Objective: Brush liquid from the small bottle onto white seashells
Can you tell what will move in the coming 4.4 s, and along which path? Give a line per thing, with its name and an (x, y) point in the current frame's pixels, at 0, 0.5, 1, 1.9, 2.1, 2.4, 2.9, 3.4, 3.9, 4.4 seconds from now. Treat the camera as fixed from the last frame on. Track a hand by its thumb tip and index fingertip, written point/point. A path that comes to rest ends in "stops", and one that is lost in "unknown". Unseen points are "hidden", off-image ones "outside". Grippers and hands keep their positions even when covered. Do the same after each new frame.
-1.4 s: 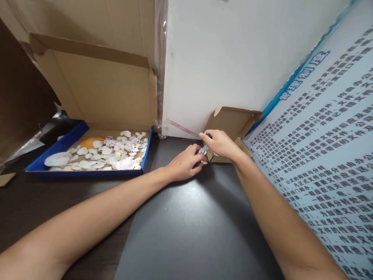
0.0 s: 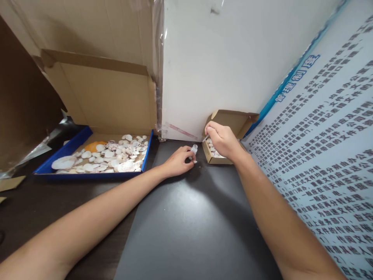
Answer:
bottle cap with brush: (207, 136) (208, 134) (205, 133) (186, 159) (187, 158) (188, 158) (182, 162) (187, 157) (181, 164) (184, 157)
small white seashell: (195, 162) (195, 162) (195, 167) (171, 166) stops
left hand: (193, 162)/(195, 163) (191, 163)/(194, 162) (192, 167)/(191, 168) (178, 166)/(175, 167) (179, 166)/(175, 167) (178, 167)/(176, 168) (178, 167)/(176, 168) (178, 167)/(175, 168) stops
right hand: (210, 128)/(208, 136) (207, 131)/(207, 137) (204, 134)/(204, 137) (189, 154)/(186, 161) (190, 154)/(187, 160) (190, 155)/(188, 161) (187, 157)/(185, 163) (187, 157)/(188, 163) (185, 160)/(183, 166) (184, 157)/(185, 163)

